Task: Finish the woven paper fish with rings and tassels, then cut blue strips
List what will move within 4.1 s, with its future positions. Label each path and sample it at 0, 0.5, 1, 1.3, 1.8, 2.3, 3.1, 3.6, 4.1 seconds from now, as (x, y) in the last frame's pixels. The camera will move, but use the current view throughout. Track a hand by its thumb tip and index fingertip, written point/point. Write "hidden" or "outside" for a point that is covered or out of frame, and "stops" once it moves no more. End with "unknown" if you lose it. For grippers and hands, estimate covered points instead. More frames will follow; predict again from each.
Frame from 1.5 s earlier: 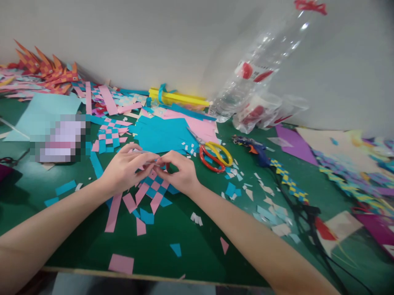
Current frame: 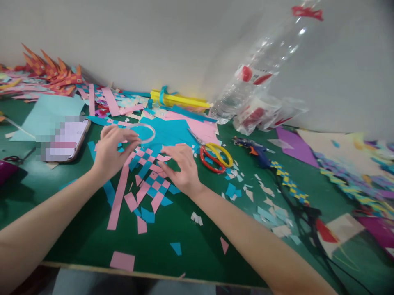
thin white tape roll: (142, 134) (165, 135) (161, 139) stops
left hand: (138, 142)/(137, 138) (147, 155)/(156, 149) (152, 160)/(156, 156) (152, 159)/(152, 161) (152, 160)/(152, 163) (146, 155)/(151, 154) (148, 158)/(149, 159) (146, 161)/(148, 161) (145, 165)/(149, 160)
right hand: (161, 164)/(160, 152) (169, 153)/(167, 136) (159, 164)/(153, 163) (161, 161)/(156, 161) (158, 162)/(157, 162) (155, 164)/(156, 166) (150, 166)/(151, 170) stops

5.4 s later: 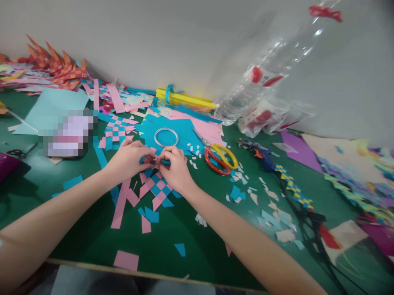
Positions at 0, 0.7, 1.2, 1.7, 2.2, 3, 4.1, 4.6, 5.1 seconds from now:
woven paper fish with blue head: (153, 160) (154, 157) (154, 154) (156, 153) (162, 145) (162, 147) (158, 143) stops
left hand: (152, 162)/(152, 161) (149, 151)/(149, 149) (152, 160)/(151, 139) (151, 147)/(150, 128) (162, 158)/(158, 158) (159, 157)/(155, 160) (158, 153)/(151, 157) (158, 153)/(150, 154) (161, 158)/(156, 154)
right hand: (161, 165)/(157, 165) (173, 153)/(169, 153) (166, 156)/(165, 148) (166, 153)/(170, 142) (174, 148)/(182, 139) (161, 159)/(172, 137) (173, 151)/(183, 129) (166, 157)/(163, 155) (163, 157)/(165, 159)

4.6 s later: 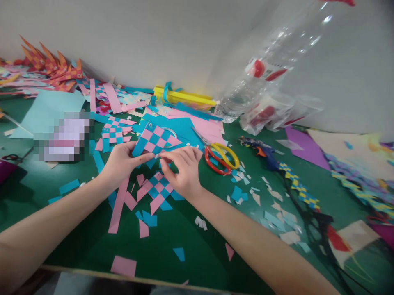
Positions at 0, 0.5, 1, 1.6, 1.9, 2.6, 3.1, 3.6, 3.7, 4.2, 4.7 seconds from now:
left hand: (154, 155)/(147, 156) (158, 161)/(152, 156) (158, 163)/(146, 159) (160, 162)/(147, 160) (158, 161)/(149, 158) (159, 160)/(151, 157) (158, 160)/(151, 156) (158, 161)/(151, 158) (158, 161)/(151, 157) (157, 160)/(149, 159) (154, 158)/(148, 157)
right hand: (162, 159)/(160, 157) (160, 159)/(162, 161) (162, 159)/(162, 163) (162, 159)/(162, 163) (163, 158)/(162, 163) (162, 158)/(161, 162) (164, 159)/(162, 164) (161, 162)/(161, 164) (161, 161)/(161, 164) (163, 160)/(163, 166) (173, 152)/(173, 157)

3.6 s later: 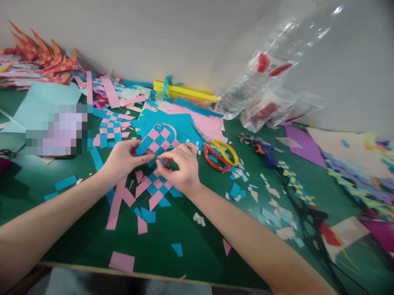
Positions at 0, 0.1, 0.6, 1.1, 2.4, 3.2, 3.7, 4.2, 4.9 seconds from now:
woven paper fish with blue head: (158, 141) (158, 141) (158, 143) (157, 141) (152, 138) (148, 140) (149, 140) (151, 141) (154, 142)
woven paper fish with pink head: (157, 183) (157, 183) (157, 183) (157, 183) (157, 183) (157, 183) (156, 185) (154, 186) (157, 174)
left hand: (157, 157)/(149, 154) (157, 157)/(150, 154) (156, 156)/(148, 156) (153, 155)/(147, 153) (151, 150)/(145, 149) (145, 142)/(140, 150) (145, 143)/(139, 149) unknown
right hand: (159, 159)/(160, 161) (160, 157)/(160, 161) (162, 157)/(162, 162) (172, 149)/(172, 154) (178, 142)/(178, 131) (178, 157)/(175, 158) (152, 192)/(162, 171) (162, 183)/(161, 168) (167, 173)/(169, 171)

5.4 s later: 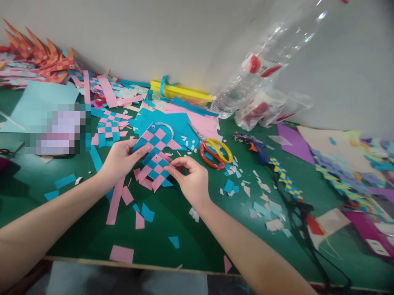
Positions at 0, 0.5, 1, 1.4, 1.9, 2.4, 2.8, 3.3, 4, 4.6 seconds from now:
woven paper fish with blue head: (154, 141) (155, 142) (155, 142) (155, 142) (154, 144) (155, 147) (157, 149) (159, 150) (161, 153) (154, 146)
woven paper fish with pink head: (157, 168) (158, 167) (158, 167) (158, 167) (158, 169) (158, 173) (158, 175) (159, 175) (158, 177) (156, 170)
left hand: (151, 146)/(145, 158) (154, 148)/(151, 154) (153, 149)/(151, 153) (153, 149)/(151, 153) (157, 158)/(151, 154) (158, 160)/(152, 158) (157, 163)/(149, 162) (158, 162)/(147, 163) (160, 165)/(155, 163) (154, 157)/(150, 153)
right hand: (165, 166)/(171, 167) (166, 165)/(171, 167) (165, 166)/(171, 167) (166, 165)/(172, 167) (165, 167)/(171, 168) (167, 166)/(167, 165) (162, 169)/(161, 169) (165, 167)/(164, 169) (165, 168)/(164, 170) (171, 161)/(169, 160)

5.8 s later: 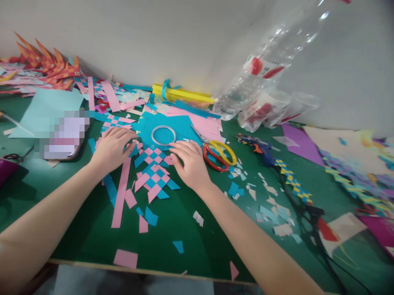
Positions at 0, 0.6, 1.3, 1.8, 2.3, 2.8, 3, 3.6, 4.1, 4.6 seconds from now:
thin white tape roll: (164, 136) (152, 134) (146, 143) (140, 140) (143, 144) (148, 142) (153, 144) (154, 147) (157, 147) (154, 151)
left hand: (137, 144)/(139, 139) (146, 150)/(149, 135) (153, 157)/(154, 156) (152, 156)/(152, 153) (154, 160)/(153, 156) (154, 160)/(158, 154) (154, 161)/(161, 157) (154, 160)/(156, 163) (156, 161)/(158, 164) (157, 165)/(162, 166)
right hand: (172, 155)/(168, 153) (160, 145)/(153, 145) (163, 159)/(158, 155) (160, 160)/(156, 156) (160, 160)/(160, 153) (161, 160)/(157, 160) (160, 161)/(158, 163) (161, 163)/(156, 165) (163, 165)/(157, 167) (163, 167)/(160, 171)

